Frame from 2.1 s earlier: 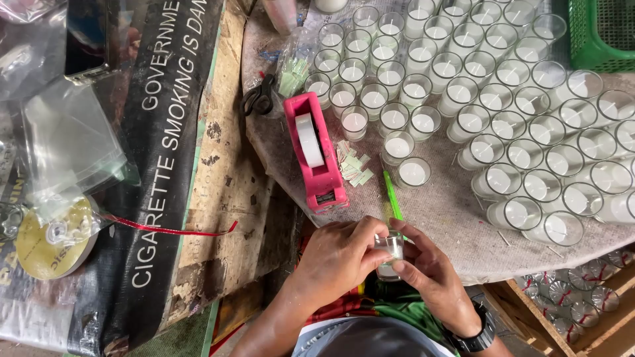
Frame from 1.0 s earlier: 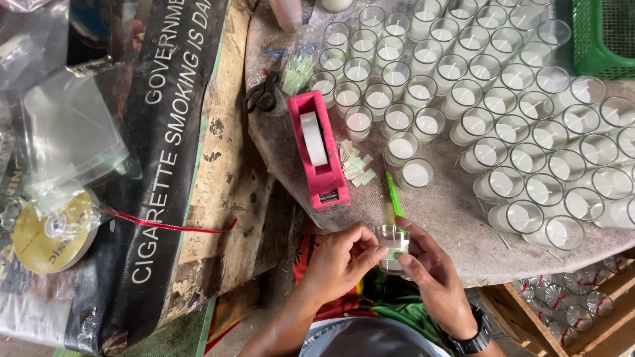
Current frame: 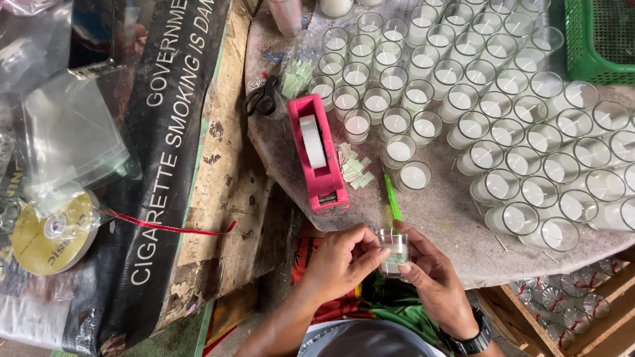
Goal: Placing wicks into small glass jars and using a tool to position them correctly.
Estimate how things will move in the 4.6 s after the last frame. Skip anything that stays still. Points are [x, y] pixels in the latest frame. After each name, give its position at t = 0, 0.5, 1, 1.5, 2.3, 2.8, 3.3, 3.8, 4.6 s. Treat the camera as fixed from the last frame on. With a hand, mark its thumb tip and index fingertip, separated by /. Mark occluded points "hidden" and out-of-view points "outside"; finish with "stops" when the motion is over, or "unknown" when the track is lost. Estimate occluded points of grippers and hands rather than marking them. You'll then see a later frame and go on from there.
small glass jar candle: [393, 252] [392, 250] [392, 248] [392, 249] [391, 253] [395, 258] [394, 261] [399, 279] [381, 242]
left hand: [389, 251]/[374, 252] [387, 250]/[371, 251] [387, 250]/[371, 252] [386, 250]/[369, 252] [386, 255]/[370, 259] [389, 267]/[374, 255] [398, 270]/[382, 252] [399, 297]/[393, 269] [381, 262]/[392, 215]
right hand: [402, 267]/[398, 224] [400, 269]/[395, 224] [398, 268]/[395, 223] [395, 267]/[394, 223] [402, 259]/[395, 229] [409, 264]/[399, 233] [404, 272]/[397, 233] [421, 273]/[399, 252] [491, 299]/[477, 273]

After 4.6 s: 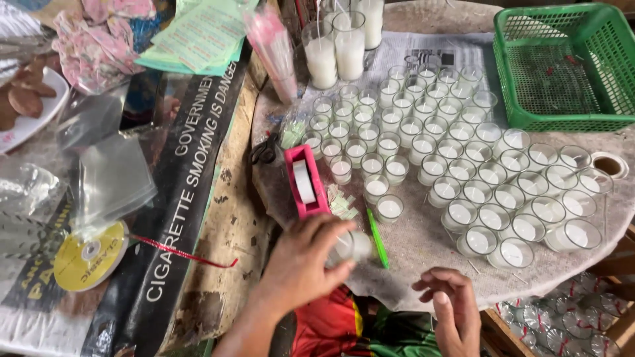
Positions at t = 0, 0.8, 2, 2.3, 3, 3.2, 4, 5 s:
small glass jar candle: [349, 248] [362, 175] stops
small glass jar candle: [512, 254] [512, 254] [512, 254] [512, 254] [520, 256] [525, 268] [424, 250] [426, 230]
left hand: [350, 265]/[354, 224] [361, 195]/[364, 158] unknown
right hand: [442, 294]/[433, 277] [409, 227]/[419, 200] [439, 350]/[440, 346] [483, 323]/[481, 321] [492, 259]/[535, 246] [512, 266]/[547, 257] [427, 254]/[428, 234] [425, 234]/[434, 203]

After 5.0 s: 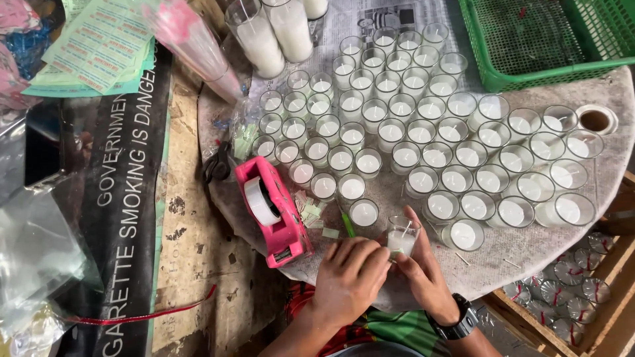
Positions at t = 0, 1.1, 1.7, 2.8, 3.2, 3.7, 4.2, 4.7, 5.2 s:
small glass jar candle: [402, 237] [390, 241] [388, 241] [378, 257] [376, 255] [378, 255] [377, 257] [375, 258] [382, 255]
small pale green paper label: hidden [392, 248] [388, 248] [375, 268] [373, 268] [375, 264] [374, 268] [372, 270] [380, 267]
left hand: [389, 260]/[385, 252] [388, 249]/[371, 253] [379, 249]/[366, 254] [368, 255]/[367, 256] [367, 254]/[365, 255] [365, 255]/[367, 248] [369, 253]/[367, 256] [364, 253]/[360, 255] [332, 269]/[341, 260]
right hand: [398, 253]/[405, 207] [392, 253]/[389, 213] [390, 251]/[384, 212] [375, 272]/[379, 224] [374, 270]/[378, 223] [378, 268]/[375, 225] [374, 271]/[376, 226] [370, 273]/[376, 225] [382, 272]/[379, 225]

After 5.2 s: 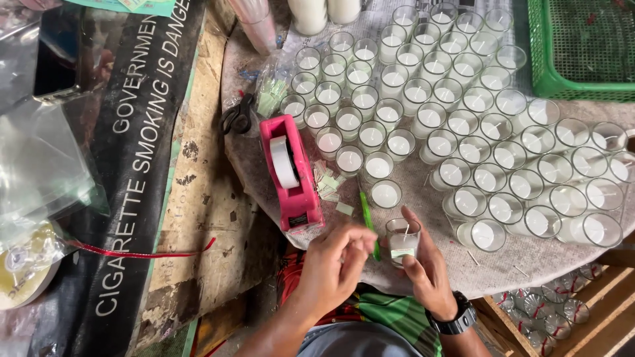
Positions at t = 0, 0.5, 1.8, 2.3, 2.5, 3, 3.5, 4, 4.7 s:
small glass jar candle: [403, 241] [396, 249] [347, 258] [367, 270] [377, 275] stops
small pale green paper label: [402, 253] [395, 263] [350, 268] [368, 279] [377, 281] stops
left hand: [360, 245]/[371, 238] [278, 216]/[279, 215] [279, 238]/[278, 242] [339, 288]/[340, 284] [367, 292]/[364, 277] [376, 288]/[365, 277] [376, 287]/[363, 280] [378, 278]/[359, 276] [376, 278]/[358, 272]
right hand: [408, 258]/[406, 211] [397, 267]/[401, 216] [351, 271]/[345, 227] [371, 280]/[364, 239] [381, 282]/[375, 241] [380, 283]/[378, 241] [381, 284]/[379, 242] [382, 286]/[380, 243] [372, 295]/[380, 242]

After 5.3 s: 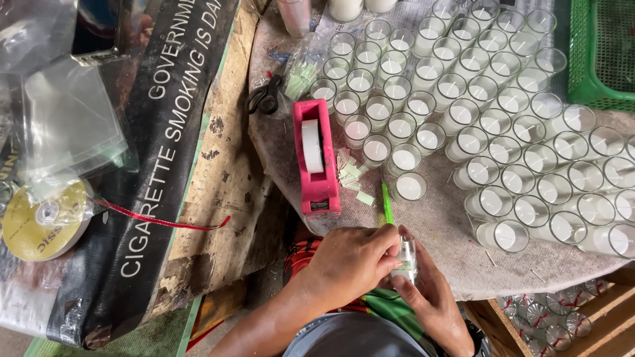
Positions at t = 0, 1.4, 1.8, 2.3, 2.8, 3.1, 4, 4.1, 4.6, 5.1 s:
small glass jar candle: [404, 261] [414, 258] [417, 263] [419, 267] [408, 265] [409, 270] [388, 246] [387, 246] [391, 253] [388, 252]
small pale green paper label: [404, 267] hidden [407, 271] [414, 280] hidden hidden hidden hidden hidden hidden
left hand: [403, 262]/[385, 253] [398, 254]/[386, 252] [392, 275]/[375, 247] [402, 286]/[385, 259] [394, 284]/[395, 247] [401, 293]/[404, 257] [396, 268]/[388, 232] [396, 270]/[389, 231] stops
right hand: [396, 277]/[403, 229] [413, 272]/[422, 244] [420, 270]/[406, 234] [429, 275]/[401, 239] [414, 279]/[407, 235] [408, 279]/[396, 229] [419, 271]/[415, 255] [418, 270]/[415, 258] [420, 265]/[420, 255] [421, 262]/[417, 269]

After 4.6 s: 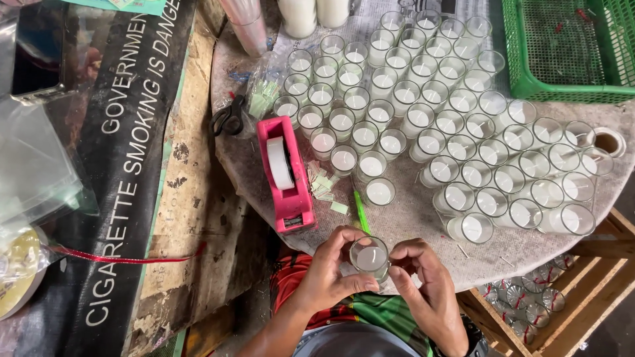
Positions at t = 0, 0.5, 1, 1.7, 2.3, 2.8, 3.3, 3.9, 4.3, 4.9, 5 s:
small glass jar candle: [370, 258] [367, 256] [367, 255] [369, 254] [370, 262] [374, 269] [407, 255] [411, 172] stops
left hand: [376, 282]/[364, 243] [372, 281]/[361, 239] [372, 276]/[360, 238] [372, 266]/[363, 239] [370, 276]/[363, 247] [373, 287]/[374, 256] [436, 287]/[435, 228] [437, 202]/[450, 151] [329, 320]/[307, 286] [308, 296]/[286, 263] [296, 293]/[278, 269]
right hand: [394, 268]/[393, 258] [394, 266]/[391, 272] [393, 263]/[392, 270] [390, 256]/[390, 263] [386, 272]/[376, 236] [394, 272]/[374, 250] [465, 297]/[454, 271] [514, 339]/[498, 316] [439, 322]/[449, 307] [417, 285]/[432, 269] [422, 285]/[436, 269]

